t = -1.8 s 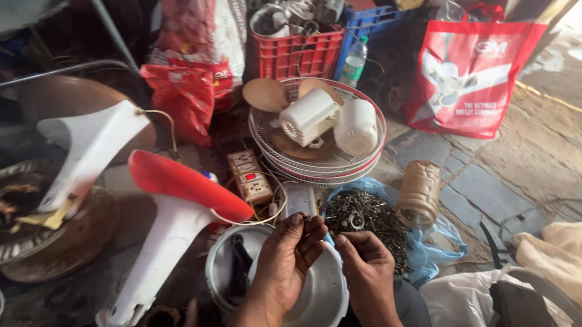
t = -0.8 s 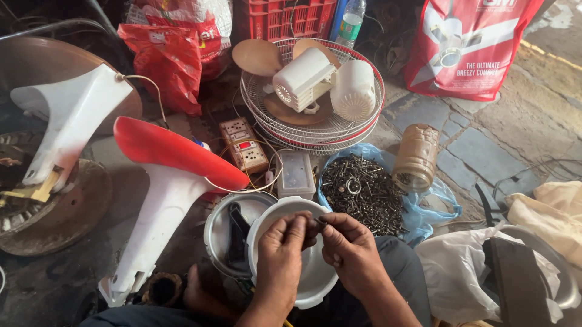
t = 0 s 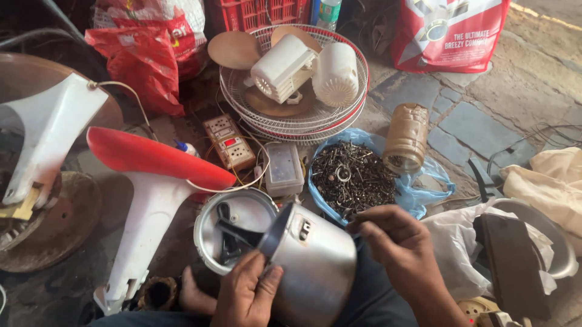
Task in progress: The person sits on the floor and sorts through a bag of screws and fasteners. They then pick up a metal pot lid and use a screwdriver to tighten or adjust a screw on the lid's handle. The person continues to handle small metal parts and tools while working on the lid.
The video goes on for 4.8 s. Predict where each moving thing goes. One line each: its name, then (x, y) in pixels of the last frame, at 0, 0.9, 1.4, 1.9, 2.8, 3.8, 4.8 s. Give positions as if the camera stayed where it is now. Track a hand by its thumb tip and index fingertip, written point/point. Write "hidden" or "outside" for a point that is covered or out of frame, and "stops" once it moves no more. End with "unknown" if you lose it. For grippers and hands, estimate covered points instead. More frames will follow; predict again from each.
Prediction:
aluminium pressure cooker pot: (305, 262) (290, 270) (282, 275) (281, 275) (265, 302) (285, 296) (235, 320)
black cooker lid handle: (244, 235) (244, 235) (244, 235) (244, 235) (244, 235) (244, 235) (238, 225)
small metal screw: (351, 224) (310, 246) (311, 251) (316, 252) hidden (306, 230) hidden
left hand: (281, 270)/(277, 265) (289, 290)/(279, 301) (292, 295)/(278, 305) (292, 300)/(280, 307) outside/(275, 313) outside outside
right hand: (365, 229)/(360, 219) (323, 250)/(316, 240) (323, 255)/(317, 244) (319, 252)/(328, 250) (323, 270)/(316, 259) (311, 210)/(311, 213) (242, 243)/(259, 227)

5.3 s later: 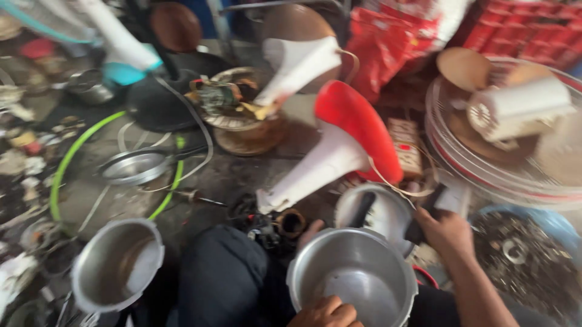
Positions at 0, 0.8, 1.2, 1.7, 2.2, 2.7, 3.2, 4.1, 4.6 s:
aluminium pressure cooker pot: (352, 280) (206, 173) (213, 168) stops
round metal cooker lid: (375, 214) (375, 214) (375, 214) (375, 214) (375, 214) (375, 214) (371, 225) (399, 306) (412, 314)
black cooker lid handle: (425, 216) (453, 222) (461, 223) (476, 221) (469, 217) (460, 219) (473, 221) (491, 252) (456, 272)
black cooker handle piece: (362, 209) (362, 209) (362, 209) (366, 204) (292, 183) hidden hidden hidden hidden
left hand: outside (238, 185)/(228, 177) (243, 179)/(228, 166) (358, 230)/(352, 218) (296, 211)/(272, 206) (208, 173)/(184, 187) (372, 267)/(370, 266) (408, 313)/(401, 289) outside/(417, 261)
right hand: (416, 209)/(428, 218) (465, 202)/(458, 203) (485, 221)/(475, 225) (495, 220)/(478, 227) (496, 219)/(472, 223) (484, 219)/(463, 228) (498, 221)/(466, 224) (504, 278)/(463, 236) (467, 308)/(434, 275)

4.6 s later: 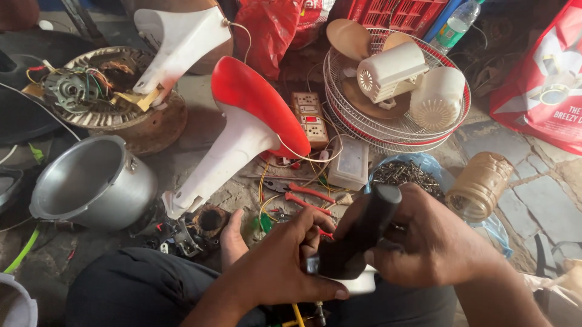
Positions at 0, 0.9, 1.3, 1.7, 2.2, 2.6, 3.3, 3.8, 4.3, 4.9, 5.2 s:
round metal cooker lid: (335, 277) (283, 258) (282, 230) (277, 231) (281, 231) stops
black cooker lid handle: (361, 233) (406, 215) (366, 244) (342, 250) (353, 251) (338, 250) (334, 250) (334, 241) stops
left hand: (343, 301)/(332, 228) (316, 300)/(305, 283) (317, 250)/(312, 226) (325, 257)/(309, 224) (327, 264)/(328, 226) (333, 267)/(332, 228) (332, 267)/(333, 229) (335, 257)/(334, 225) (335, 258)/(335, 226) (333, 256)/(333, 223) (334, 254)/(332, 221)
right hand: (375, 260)/(346, 239) (411, 216)/(401, 203) (369, 267)/(357, 241) (350, 270)/(330, 222) (400, 234)/(390, 209) (355, 258)/(350, 250) (343, 256)/(345, 239) (343, 247)/(348, 241) (346, 249)/(347, 241) (343, 246)/(345, 237) (339, 243)/(343, 234)

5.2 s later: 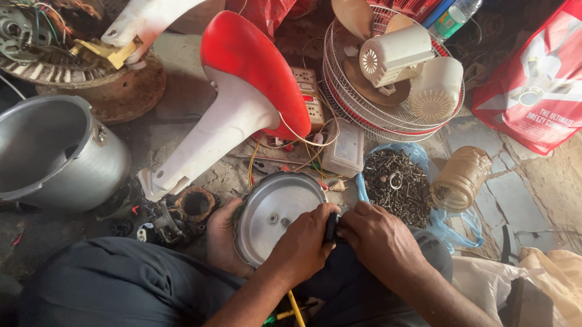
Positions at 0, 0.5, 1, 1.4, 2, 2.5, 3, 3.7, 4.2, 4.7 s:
round metal cooker lid: (280, 220) (277, 197) (253, 187) (260, 192) (258, 189) (260, 198) stops
black cooker lid handle: (334, 227) (342, 200) (311, 167) (293, 141) (273, 125) (291, 153) (297, 156) (294, 167) stops
green-handled screwdriver: (276, 317) (276, 317) (276, 317) (276, 317) (276, 317) (306, 281) (336, 245) (329, 132) stops
left hand: (334, 245)/(334, 210) (330, 218)/(316, 184) (306, 187)/(285, 163) (297, 169)/(273, 148) (284, 156)/(260, 139) (290, 181)/(264, 158) (292, 183)/(273, 156) (293, 188)/(275, 162) stops
right hand: (341, 233)/(344, 224) (389, 207)/(379, 193) (314, 209)/(304, 182) (310, 210)/(317, 191) (285, 219)/(288, 206) (263, 305)/(267, 304) (343, 258)/(348, 208) (331, 146)/(351, 88) (335, 149)/(355, 94) (334, 143)/(352, 81)

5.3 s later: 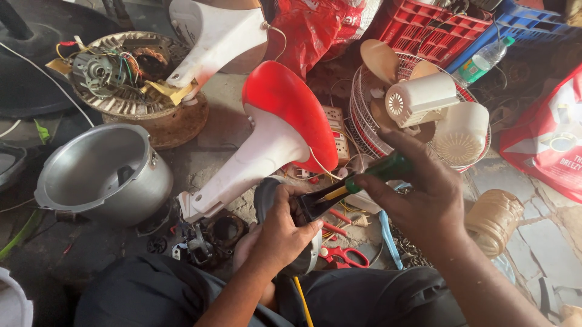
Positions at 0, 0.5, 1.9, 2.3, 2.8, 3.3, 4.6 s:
round metal cooker lid: (286, 225) (284, 225) (281, 221) (280, 223) (281, 222) (276, 223) (274, 218)
black cooker lid handle: (323, 200) (327, 198) (325, 204) (326, 204) (329, 205) (336, 213) (329, 217)
green-handled screwdriver: (364, 179) (363, 171) (367, 189) (365, 190) (365, 187) (370, 194) (364, 209)
right hand: (369, 175)/(386, 126) (375, 169)/(385, 124) (381, 185)/(399, 138) (380, 183)/(398, 136) (379, 186)/(397, 146) (371, 194)/(388, 173) (380, 228)/(374, 205)

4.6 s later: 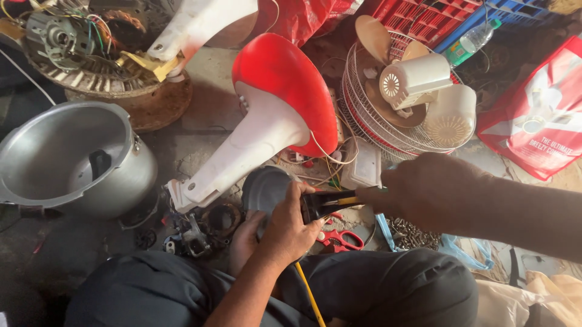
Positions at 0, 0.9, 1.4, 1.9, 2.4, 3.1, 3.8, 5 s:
black cooker lid handle: (332, 203) (341, 207) (338, 206) (342, 205) (348, 193) (347, 196) stops
green-handled screwdriver: (375, 195) (378, 200) (381, 198) (378, 206) (394, 190) (392, 189) (390, 184) (392, 179)
left hand: (324, 218)/(310, 189) (335, 223)/(321, 194) (334, 222)/(318, 193) (333, 222)/(317, 195) (338, 213)/(324, 187) (334, 213)/(324, 187) stops
right hand: (388, 213)/(379, 190) (381, 210)/(369, 203) (403, 220)/(359, 202) (390, 225)/(351, 209) (413, 178)/(403, 167) (415, 186)/(415, 178) (413, 177)/(403, 165) (408, 181)/(396, 166)

